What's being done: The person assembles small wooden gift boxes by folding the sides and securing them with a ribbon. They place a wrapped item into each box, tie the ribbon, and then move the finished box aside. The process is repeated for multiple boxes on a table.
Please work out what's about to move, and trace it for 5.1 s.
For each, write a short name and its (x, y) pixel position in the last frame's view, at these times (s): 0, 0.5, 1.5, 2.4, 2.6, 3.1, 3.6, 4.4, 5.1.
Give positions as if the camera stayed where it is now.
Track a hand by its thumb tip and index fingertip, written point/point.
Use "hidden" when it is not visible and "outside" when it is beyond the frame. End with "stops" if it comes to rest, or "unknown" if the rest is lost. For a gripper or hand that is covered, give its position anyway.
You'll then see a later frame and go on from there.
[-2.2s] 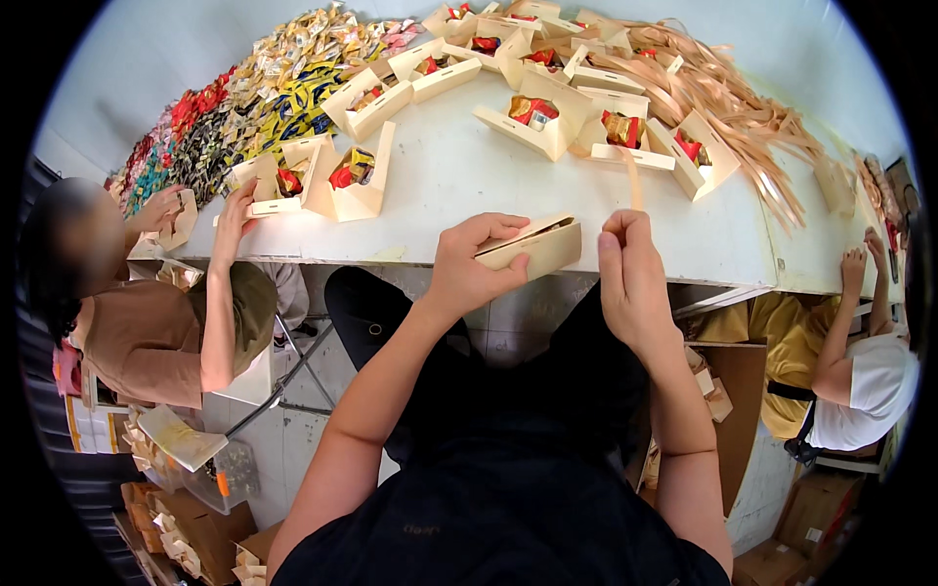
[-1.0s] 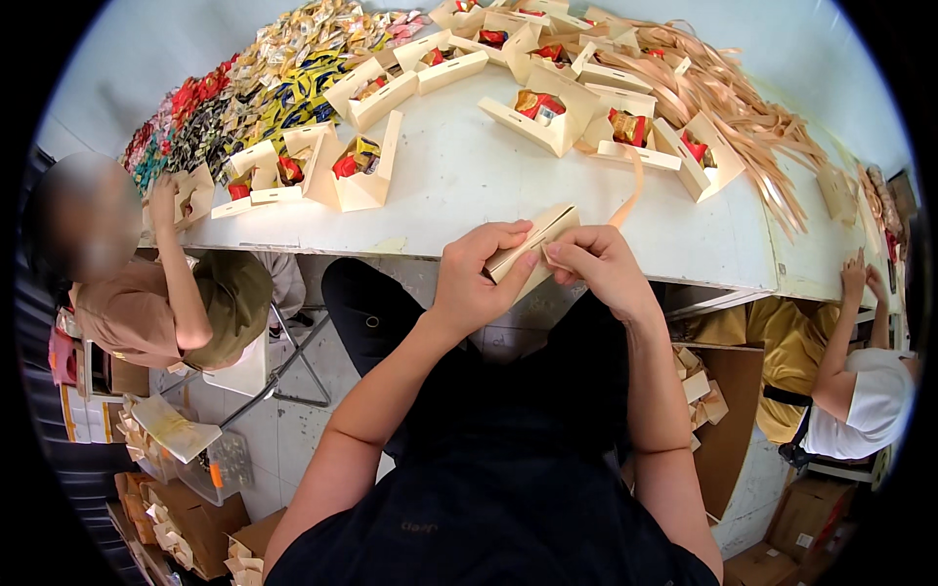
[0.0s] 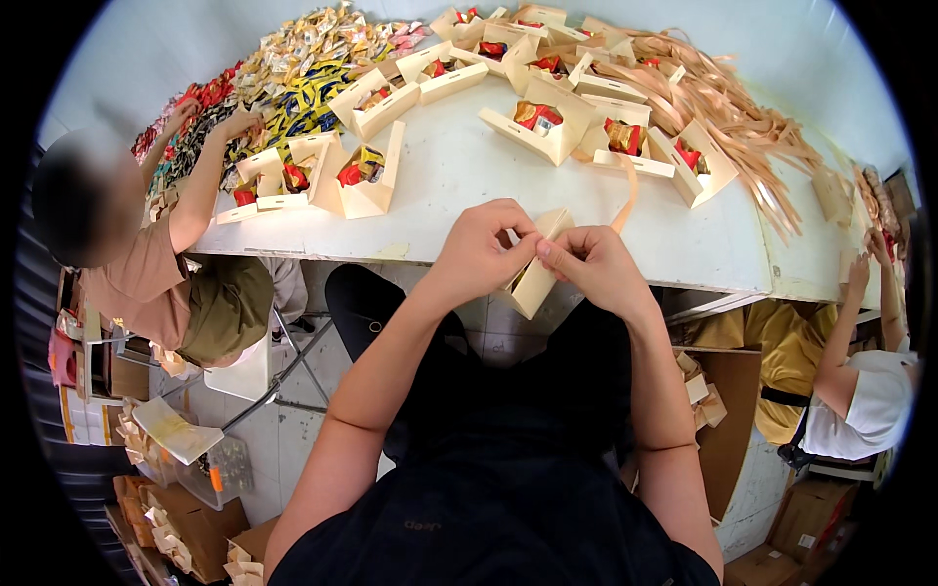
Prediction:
cream gift box: (538, 264) (537, 252) (545, 248) (566, 253) (564, 261) (568, 261) (577, 262) (557, 249) (556, 239)
peach satin ribbon: (623, 211) (518, 223) (554, 227) (569, 186) (561, 186) (561, 201) (537, 243) (568, 231) (554, 244)
left hand: (535, 239)/(533, 242) (414, 187)/(425, 186) (558, 189)/(568, 203) (574, 197)/(586, 224) (576, 195)/(590, 221) (579, 207)/(589, 222) (571, 217)/(591, 210) (495, 215)/(507, 212) (528, 264)/(531, 263)
right hand: (538, 247)/(551, 271) (542, 248)/(576, 261) (562, 243)/(605, 253) (598, 149)/(595, 154) (590, 198)/(587, 199) (578, 240)/(577, 218) (585, 213)/(586, 224) (638, 231)/(628, 228) (576, 242)/(579, 233)

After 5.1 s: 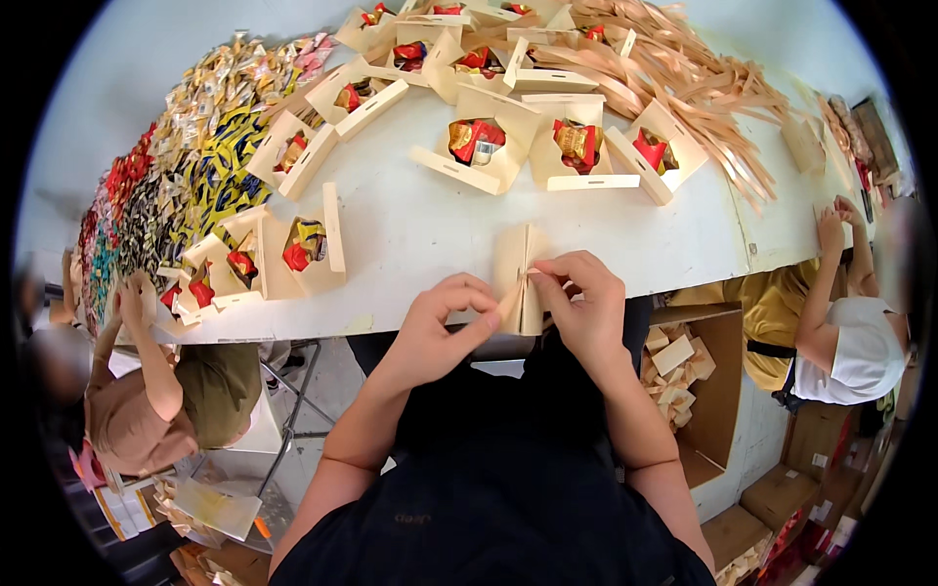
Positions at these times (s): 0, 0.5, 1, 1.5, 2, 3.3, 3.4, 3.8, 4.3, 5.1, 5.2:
cream gift box: (519, 278) (520, 269) (527, 276) (534, 273) (547, 278) hidden hidden hidden hidden hidden hidden
peach satin ribbon: (517, 284) (539, 269) (536, 273) (540, 273) (562, 285) hidden hidden hidden hidden hidden hidden
cream gift box with red sweets: (657, 152) (657, 152) (657, 152) (657, 152) (657, 152) (747, 190) (751, 173) stops
cream gift box with yellow and red sweets: (306, 246) (306, 246) (306, 246) (306, 246) (306, 246) (306, 246) (306, 246) (306, 246) (369, 266) (485, 289) (493, 282)
left hand: (494, 313)/(498, 310) (527, 276)/(531, 263) (519, 269)/(504, 259) (527, 267)/(530, 247) (528, 272)/(531, 274) (552, 250)/(549, 223) (505, 215)/(497, 185) (283, 314)/(274, 311) (347, 278)/(343, 262) (473, 297)/(496, 268) (478, 316)/(491, 271)
right hand: (540, 275)/(542, 266) (554, 274)/(556, 275) (553, 289)/(558, 289) (536, 270)/(542, 264) (608, 288)/(611, 291) (747, 223)/(749, 215) (754, 211)/(763, 197) (525, 263)/(497, 249) (414, 289)/(405, 281) (495, 306)/(491, 298) (495, 300)/(491, 287)

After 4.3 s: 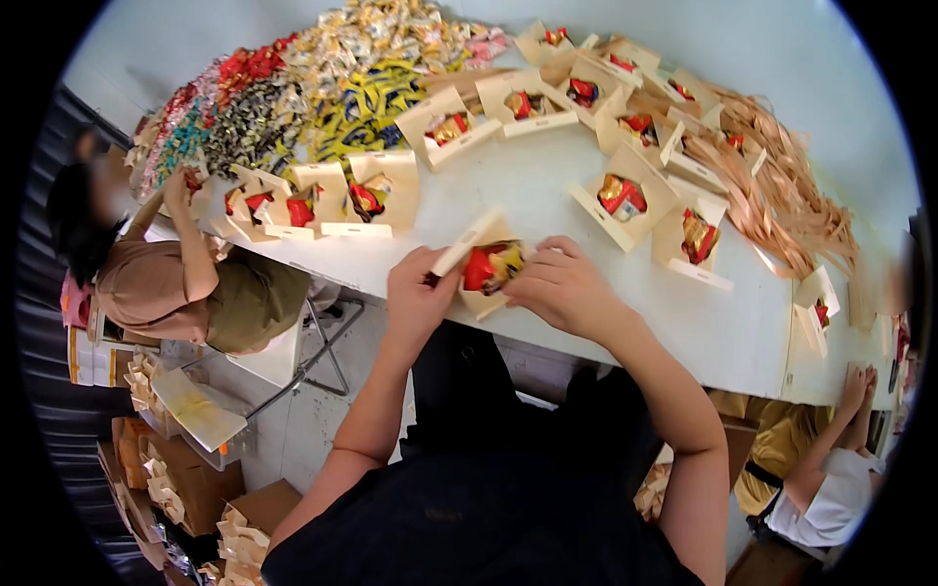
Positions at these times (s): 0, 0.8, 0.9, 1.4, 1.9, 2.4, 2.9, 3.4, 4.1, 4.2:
cream gift box with yellow and red sweets: (485, 265) (587, 328) (598, 325) (599, 335) (596, 335) (592, 333) (589, 330) (586, 332) (584, 319) (583, 317)
peach satin ribbon: hidden hidden hidden hidden (734, 290) (733, 316) (733, 316) (756, 357) (643, 344) (642, 339)
left hand: (454, 265)/(455, 249) (570, 332)/(597, 315) (568, 350)/(592, 316) (572, 343)/(586, 321) (566, 343)/(580, 318) (561, 334)/(576, 309) (560, 329)/(575, 303) (570, 325)/(582, 297) (570, 312)/(584, 281) (563, 310)/(576, 280)
right hand: (517, 302)/(514, 293) (583, 346)/(585, 338) (584, 341)/(588, 329) (769, 263)/(778, 258) (751, 347)/(758, 351) (784, 361)/(779, 391) (778, 353)/(776, 365) (814, 408)/(811, 404) (654, 353)/(638, 353) (654, 346)/(638, 346)

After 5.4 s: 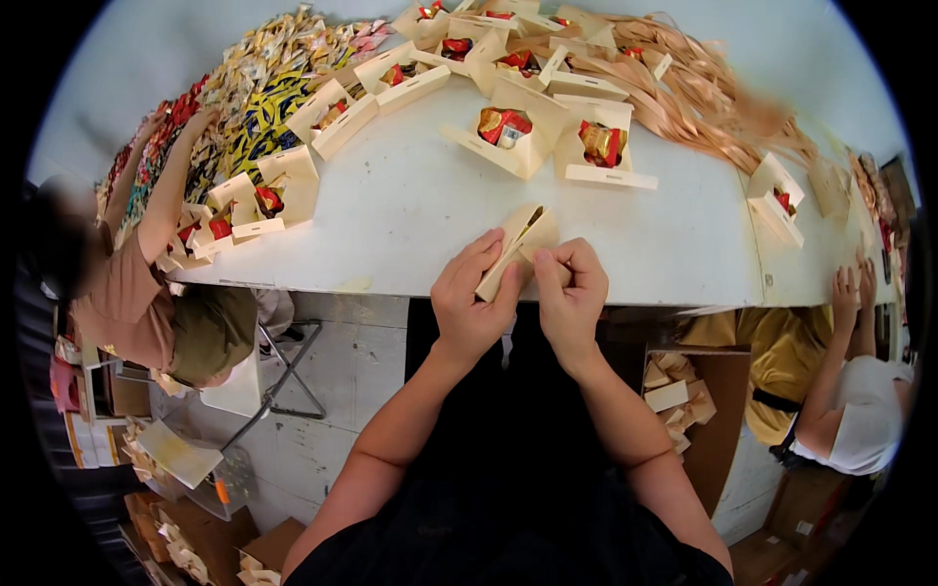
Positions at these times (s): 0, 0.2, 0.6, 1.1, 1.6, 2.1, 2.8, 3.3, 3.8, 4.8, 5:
cream gift box with yellow and red sweets: (519, 251) (517, 249) (522, 250) (506, 263) (497, 266) (497, 270) (514, 272) (521, 264) (526, 263) stops
peach satin ribbon: (539, 256) (530, 257) (538, 261) (522, 245) (616, 318) (558, 323) (566, 277) (599, 274) (537, 271) (483, 244) (471, 247)
left hand: (510, 262)/(499, 243) (509, 262)/(500, 244) (511, 262)/(502, 244) (497, 264)/(497, 243) (525, 295)/(508, 242) (529, 294)/(509, 248) (518, 282)/(509, 253) (519, 275)/(505, 255) (526, 278)/(507, 262) (370, 212)/(388, 213) (360, 237)/(366, 237)
right hand: (538, 256)/(543, 266) (528, 253)/(531, 261) (538, 255)/(543, 266) (522, 250)/(526, 256) (537, 268)/(535, 259) (540, 281)/(539, 259) (523, 272)/(532, 251) (620, 241)/(618, 255) (551, 263)/(545, 272) (518, 270)/(557, 275) (519, 267)/(552, 274)

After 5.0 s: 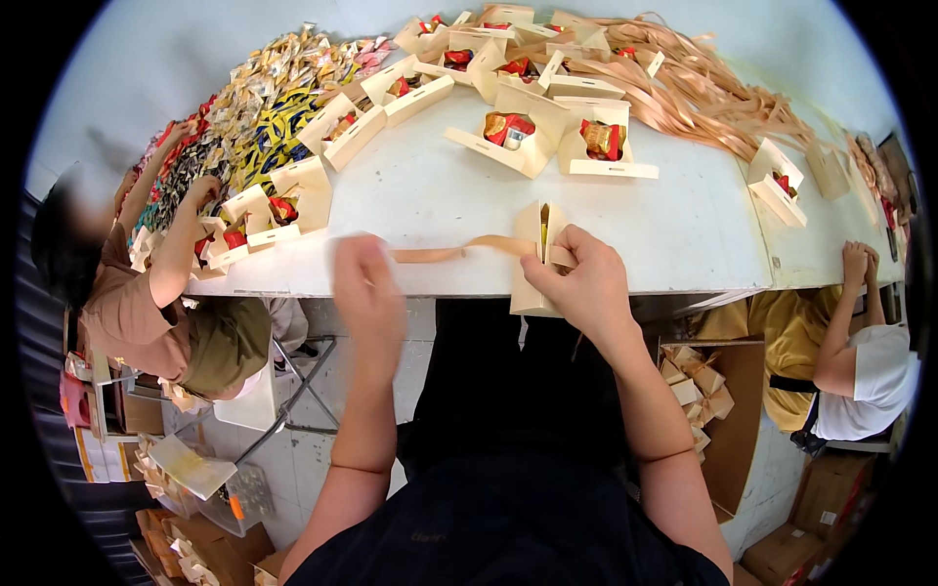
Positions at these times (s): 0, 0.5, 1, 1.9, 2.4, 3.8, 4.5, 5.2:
peach satin ribbon: (481, 245) (553, 193) (541, 206) (532, 216) (524, 230) (534, 266) (540, 261) (552, 256)
left hand: (372, 239)/(378, 241) (545, 209)/(557, 212) (551, 212)/(566, 221) (548, 225)/(555, 233) (530, 227)/(544, 202) (507, 294)/(511, 295) (543, 264)/(537, 248) (535, 253)/(536, 243)
right hand: (528, 261)/(561, 267) (538, 256)/(560, 255) (609, 133)/(603, 167) (547, 234)/(551, 224) (547, 220)/(541, 222) (556, 251)/(568, 251) (556, 238)/(560, 256) (547, 262)/(547, 251)

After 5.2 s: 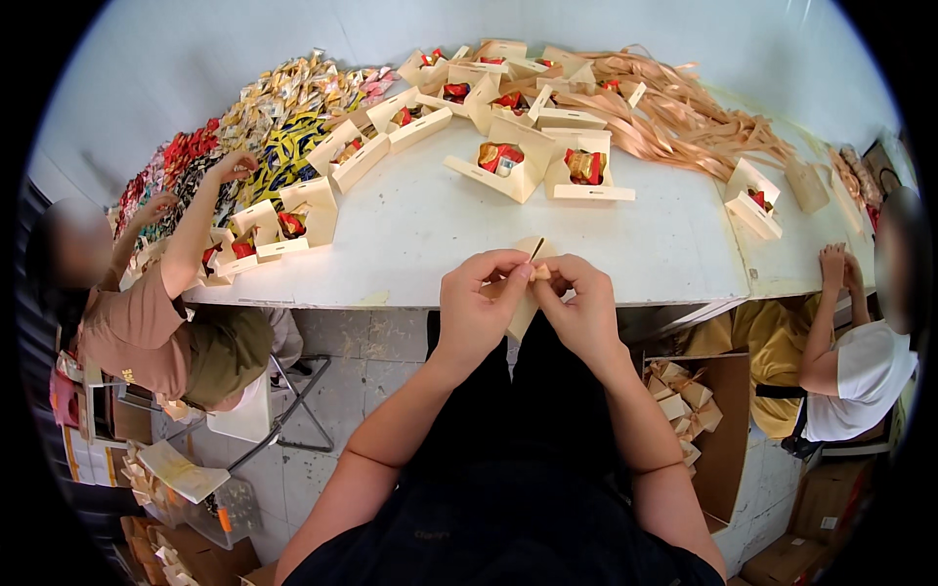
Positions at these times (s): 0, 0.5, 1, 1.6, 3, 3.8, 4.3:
cream gift box with yellow and red sweets: (528, 286) (531, 290) (612, 317) hidden hidden hidden hidden
peach satin ribbon: (539, 271) (539, 273) (630, 291) hidden hidden hidden hidden
cream gift box with red and gold sweets: (501, 161) (501, 161) (501, 161) (497, 178) (508, 263) stops
peach satin ribbon: hidden hidden hidden hidden hidden (675, 144) (661, 205)
left hand: (524, 268)/(525, 259) (525, 272)/(530, 268) (518, 265)/(531, 262) (459, 192)/(465, 196) (505, 273)/(511, 245) (495, 278)/(503, 248) (496, 277)/(502, 248)
right hand: (535, 277)/(536, 267) (532, 276)/(539, 270) (671, 302)/(673, 306) (608, 300)/(618, 281) (511, 254)/(528, 243) (671, 142)/(679, 144) (676, 221)/(688, 214)

